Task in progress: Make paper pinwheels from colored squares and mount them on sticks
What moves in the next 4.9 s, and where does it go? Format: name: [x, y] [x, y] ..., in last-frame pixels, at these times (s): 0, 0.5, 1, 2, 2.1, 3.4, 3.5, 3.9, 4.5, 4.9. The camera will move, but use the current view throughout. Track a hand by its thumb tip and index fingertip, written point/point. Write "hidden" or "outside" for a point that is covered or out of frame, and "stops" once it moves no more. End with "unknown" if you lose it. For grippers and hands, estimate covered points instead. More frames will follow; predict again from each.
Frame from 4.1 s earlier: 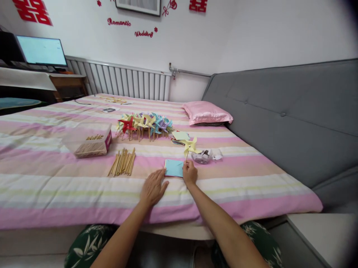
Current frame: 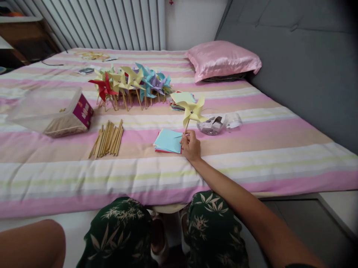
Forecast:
yellow paper pinwheel on a stick: [192, 112] [192, 111] [191, 112] [171, 92] [172, 92] [189, 95] [189, 95] [190, 96] [176, 95] [125, 75]
right hand: [184, 135]/[183, 134] [183, 135]/[183, 134] [183, 136]/[182, 135] [168, 116]/[169, 119] [169, 116]/[170, 120] [189, 100]/[189, 99] [189, 100]/[189, 100] [190, 102]/[191, 100] [183, 105]/[183, 103] [172, 119]/[174, 117]

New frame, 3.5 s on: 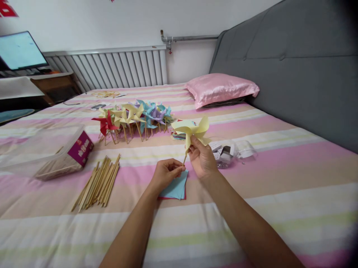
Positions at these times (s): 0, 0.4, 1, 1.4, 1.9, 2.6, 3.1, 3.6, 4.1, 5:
yellow paper pinwheel on a stick: [191, 132] [193, 134] [177, 134] [124, 117] [139, 111] [153, 108] [148, 107] [148, 108] stops
left hand: [187, 168]/[184, 169] [187, 169]/[185, 170] [179, 164]/[177, 166] [144, 146]/[143, 147] [151, 137]/[150, 139] [159, 126]/[158, 128] [158, 124]/[158, 127] [159, 125]/[158, 128] [154, 125]/[155, 133] [152, 151]/[156, 159]
right hand: [192, 137]/[192, 134] [193, 138]/[195, 135] [186, 143]/[186, 138] [175, 155]/[177, 150] [175, 154]/[176, 151] [175, 152]/[175, 151] [175, 152]/[175, 151] [175, 152]/[175, 151] [175, 152]/[175, 151] [170, 189]/[174, 168]

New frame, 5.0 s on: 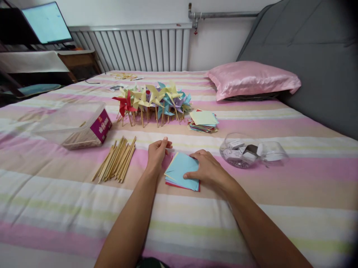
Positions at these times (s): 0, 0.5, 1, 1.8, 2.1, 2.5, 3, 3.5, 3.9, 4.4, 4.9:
light blue paper square: [182, 170] [183, 170] [197, 150] [185, 144] [189, 148] [190, 150] [192, 150] [195, 150] [195, 150] [194, 143] [197, 144]
left hand: [170, 136]/[172, 144] [169, 136]/[171, 144] [183, 121]/[193, 137] [188, 138]/[185, 140] [192, 142]/[191, 145] [194, 144]/[192, 149] [195, 142]/[194, 150] [196, 146]/[195, 150] [199, 150]/[196, 150] [197, 143]/[193, 142] [200, 143]/[197, 143]
right hand: [184, 177]/[188, 157] [191, 159]/[190, 159] [205, 137]/[204, 137] [208, 141]/[203, 136] [201, 157]/[196, 156] [198, 157]/[197, 158] [199, 150]/[202, 155] [199, 150]/[204, 155] [199, 149]/[205, 155] [198, 144]/[201, 133] [200, 143]/[200, 142]

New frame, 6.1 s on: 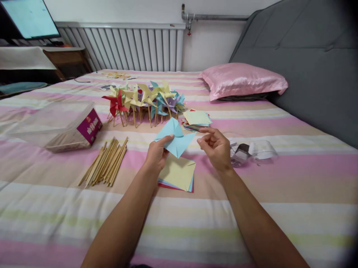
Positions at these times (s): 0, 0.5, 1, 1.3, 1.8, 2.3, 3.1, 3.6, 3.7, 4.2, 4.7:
light blue paper square: [175, 138] [180, 141] [179, 138] [180, 137] [184, 138] [186, 138] [187, 139] [191, 146] [191, 147] [190, 150] [187, 146]
left hand: [176, 136]/[171, 135] [180, 139]/[177, 137] [181, 138]/[178, 139] [182, 138]/[179, 139] [186, 139]/[182, 143] [189, 140]/[184, 144] [189, 140]/[185, 140] [192, 142]/[189, 149] [194, 145]/[192, 148] [192, 148]/[189, 150] [189, 145]/[184, 147]
right hand: [197, 140]/[198, 131] [185, 153]/[181, 149] [187, 145]/[185, 147] [187, 145]/[186, 147] [190, 140]/[189, 145] [190, 140]/[191, 145] [190, 141]/[191, 146] [194, 144]/[194, 144] [193, 145]/[193, 146] [191, 148]/[191, 148] [192, 142]/[190, 144]

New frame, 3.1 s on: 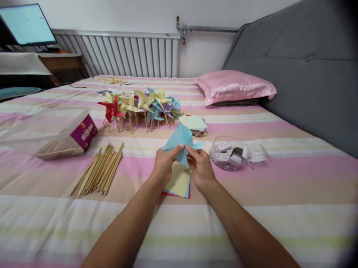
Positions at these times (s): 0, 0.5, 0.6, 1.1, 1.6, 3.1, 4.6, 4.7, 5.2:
light blue paper square: [183, 144] [188, 151] [188, 153] [186, 155] [184, 152] [176, 145] [179, 144] [179, 144] [185, 148]
left hand: [185, 146]/[181, 146] [188, 147]/[185, 155] [190, 150]/[189, 154] [189, 154]/[186, 155] [186, 150]/[181, 152] [178, 145]/[173, 147] [180, 144]/[176, 147] [180, 144]/[176, 147] [186, 147]/[183, 150]
right hand: [186, 147]/[188, 151] [190, 149]/[190, 150] [189, 151]/[189, 152] [187, 153]/[187, 153] [188, 148]/[186, 149] [180, 153]/[179, 154] [183, 149]/[194, 140] [182, 149]/[192, 140] [187, 147]/[189, 149]

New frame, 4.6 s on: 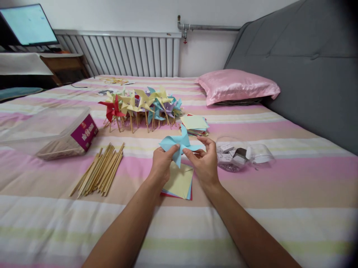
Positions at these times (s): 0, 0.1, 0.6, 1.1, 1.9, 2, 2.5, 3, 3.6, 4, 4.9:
light blue paper square: [181, 144] [180, 144] [187, 148] [190, 156] [173, 144] [172, 144] [178, 144] [180, 144] [183, 143] [184, 143] [174, 140]
left hand: [182, 145]/[178, 147] [182, 145]/[177, 147] [188, 148]/[185, 150] [190, 155]/[186, 159] [175, 145]/[171, 146] [173, 144]/[168, 144] [178, 146]/[173, 147] [181, 146]/[178, 150] [185, 147]/[183, 149] [185, 147]/[184, 149] [175, 143]/[172, 144]
right hand: [185, 149]/[196, 140] [184, 149]/[194, 140] [189, 148]/[191, 149] [191, 155]/[191, 155] [197, 145]/[198, 137] [192, 151]/[190, 143] [180, 159]/[179, 156] [184, 150]/[186, 153] [186, 148]/[187, 151] [186, 149]/[186, 152] [234, 138]/[235, 137]

